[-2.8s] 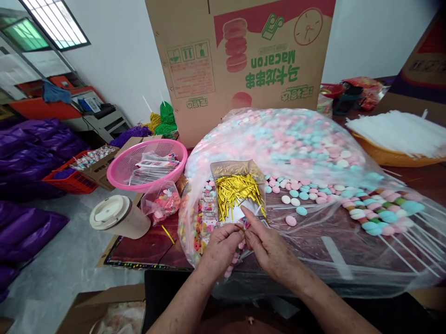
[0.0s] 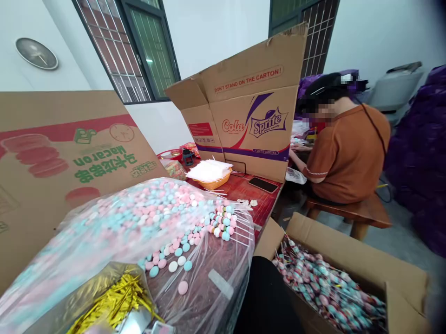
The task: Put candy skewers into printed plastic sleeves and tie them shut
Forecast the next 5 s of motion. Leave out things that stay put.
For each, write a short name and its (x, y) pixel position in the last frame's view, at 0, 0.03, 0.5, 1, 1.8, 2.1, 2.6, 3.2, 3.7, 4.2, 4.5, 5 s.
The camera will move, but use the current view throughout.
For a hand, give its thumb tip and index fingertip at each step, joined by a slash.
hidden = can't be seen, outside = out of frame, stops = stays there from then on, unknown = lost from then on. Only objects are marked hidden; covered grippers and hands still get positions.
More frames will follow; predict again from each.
blue and pink candy skewer: hidden hidden hidden hidden hidden hidden hidden (202, 264) (190, 304) (191, 332) (189, 320) (181, 313)
printed plastic sleeve: hidden hidden hidden outside outside outside (166, 326) outside outside outside outside outside

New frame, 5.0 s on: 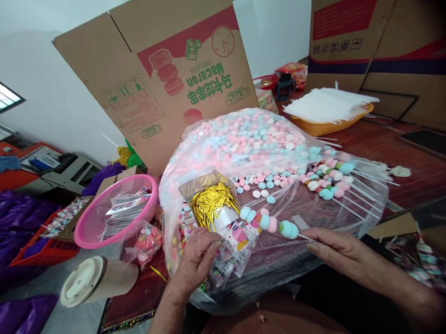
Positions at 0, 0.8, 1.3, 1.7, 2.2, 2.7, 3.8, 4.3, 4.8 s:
blue and pink candy skewer: (270, 224) (268, 247) (250, 257) (231, 235) (210, 239) (209, 243) (208, 239) (196, 225) (199, 218)
printed plastic sleeve: (230, 240) (235, 249) (234, 258) (216, 246) (210, 241) (209, 243) (210, 239) (198, 227) (201, 220)
left hand: (217, 244)/(224, 246) (227, 247)/(232, 250) (265, 279)/(257, 258) (203, 242)/(205, 242) (200, 223)/(213, 230) (182, 219)/(189, 225) (202, 218)/(209, 231) (216, 230)/(227, 236) (220, 230)/(229, 229)
right hand: (308, 245)/(291, 237) (309, 253)/(299, 259) (281, 257)/(289, 273) (257, 245)/(261, 263) (229, 253)/(232, 265) (238, 255)/(233, 256) (223, 251)/(230, 266) (228, 244)/(227, 254) (224, 241)/(228, 252)

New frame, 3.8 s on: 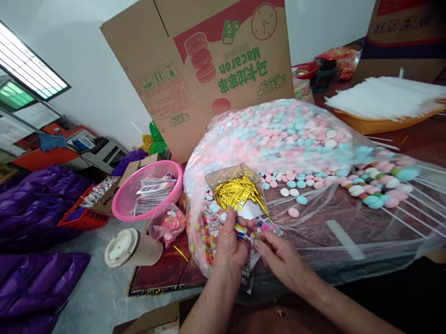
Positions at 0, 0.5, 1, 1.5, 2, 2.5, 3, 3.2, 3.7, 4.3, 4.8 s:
blue and pink candy skewer: (238, 227) (225, 212) (228, 205) (236, 226) (255, 254) (259, 260) (251, 248) (249, 265) (259, 266) (225, 253) (239, 255)
printed plastic sleeve: (240, 227) (227, 214) (230, 208) (242, 227) (257, 254) (261, 259) (251, 248) (249, 265) (259, 266) (225, 253) (239, 255)
gold twist tie: hidden hidden hidden hidden hidden hidden hidden hidden hidden (265, 210) (238, 231)
left hand: (233, 206)/(239, 219) (247, 219)/(257, 227) (251, 220)/(259, 221) (246, 238)/(242, 227) (280, 246)/(281, 251) (274, 249)/(280, 254) (265, 235)/(265, 240) (265, 245)/(269, 253) (269, 270)/(266, 272) (231, 229)/(233, 234) (245, 235)/(248, 239)
right hand: (253, 241)/(259, 257) (257, 236)/(255, 245) (255, 232)/(256, 243) (277, 233)/(282, 245) (304, 243)/(291, 254) (296, 233)/(301, 246) (263, 234)/(271, 248) (260, 230)/(265, 242) (271, 267)/(273, 272) (273, 213)/(273, 219) (243, 237)/(253, 249)

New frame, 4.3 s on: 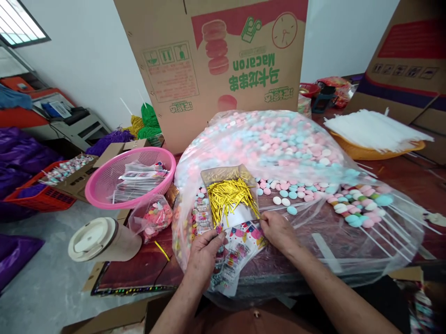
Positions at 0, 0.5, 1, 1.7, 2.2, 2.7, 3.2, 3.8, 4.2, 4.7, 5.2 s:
blue and pink candy skewer: (214, 255) (230, 259) (232, 264) (240, 228) (239, 219) (385, 233) hidden hidden hidden hidden hidden
printed plastic sleeve: (214, 255) (230, 259) (232, 264) (240, 228) (239, 219) (385, 233) hidden hidden hidden hidden hidden
gold twist tie: (256, 214) (232, 234) (234, 240) (253, 220) (242, 238) hidden hidden hidden hidden hidden hidden
printed plastic sleeve: hidden hidden hidden hidden hidden (237, 246) (238, 252) (251, 238) (255, 239) (260, 234) (253, 237)
left hand: (224, 230)/(224, 235) (238, 238)/(240, 242) (240, 242)/(247, 251) (235, 228)/(229, 223) (246, 242)/(255, 253) (236, 239)/(231, 244) (229, 236)/(227, 233) (251, 249)/(252, 247) (255, 250)/(256, 252) (255, 232)/(256, 240) (240, 233)/(248, 235)
right hand: (265, 218)/(264, 224) (238, 241)/(245, 254) (240, 245)/(243, 250) (251, 236)/(250, 243) (242, 240)/(244, 260) (362, 257)/(363, 251) (346, 263)/(338, 258) (258, 242)/(253, 245) (270, 241)/(271, 250) (335, 218)/(332, 232) (383, 256)/(371, 243)

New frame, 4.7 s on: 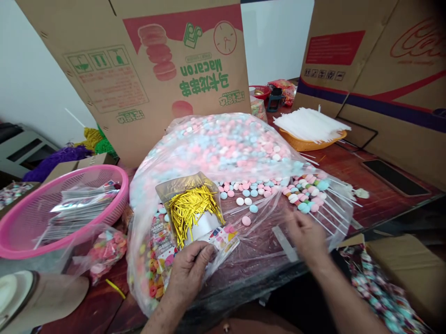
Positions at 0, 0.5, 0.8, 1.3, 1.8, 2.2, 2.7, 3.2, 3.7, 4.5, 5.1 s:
pink, white and blue candy skewer: hidden (280, 225) (255, 254) (238, 270) (226, 271) (220, 271) (222, 272) (215, 269) (207, 292) (198, 315) (166, 326)
printed plastic sleeve: (217, 249) (208, 255) (212, 255) (220, 270) (226, 270) (223, 271) (224, 272) (218, 268) (209, 290) (200, 311) (167, 325)
left hand: (211, 249)/(215, 256) (193, 255)/(203, 254) (198, 258)/(206, 260) (237, 298)/(224, 265) (248, 301)/(233, 266) (238, 301)/(227, 264) (230, 289)/(207, 270) (242, 277)/(227, 262) (219, 269)/(224, 281) (216, 281)/(221, 293) (185, 313)/(193, 303)
right hand: (283, 216)/(284, 229) (319, 247)/(309, 236) (299, 259)/(285, 260) (279, 266)/(271, 274) (260, 264)/(258, 272) (261, 262)/(264, 274) (264, 274)/(269, 286) (248, 259)/(248, 266) (232, 252)/(231, 259) (220, 256)/(211, 249) (187, 300)/(204, 316)

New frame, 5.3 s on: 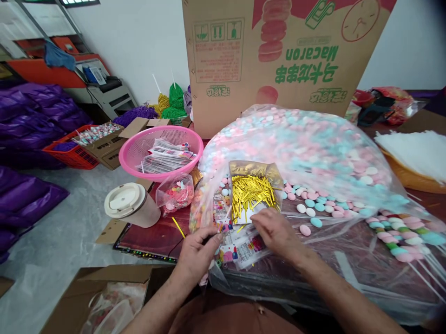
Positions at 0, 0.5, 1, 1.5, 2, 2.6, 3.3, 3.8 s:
pink, white and blue candy skewer: (208, 260) (225, 257) (216, 258) (238, 260) (248, 264) (251, 268) (258, 280) (313, 208)
printed plastic sleeve: (208, 260) (225, 257) (216, 258) (238, 260) (248, 264) (251, 268) (258, 280) (313, 208)
gold twist tie: hidden (240, 226) (240, 220) (245, 232) (254, 234) (258, 240) (266, 246) (302, 230)
left hand: (224, 238)/(225, 241) (233, 227)/(229, 229) (224, 231)/(222, 236) (245, 231)/(241, 232) (258, 237)/(259, 243) (259, 242)/(256, 249) (270, 245)/(265, 248) (265, 224)/(258, 214)
right hand: (250, 226)/(248, 231) (254, 225)/(251, 232) (243, 223)/(244, 228) (244, 238)/(243, 234) (260, 237)/(246, 216) (261, 243)/(255, 223) (270, 248)/(266, 257) (298, 247)/(288, 245)

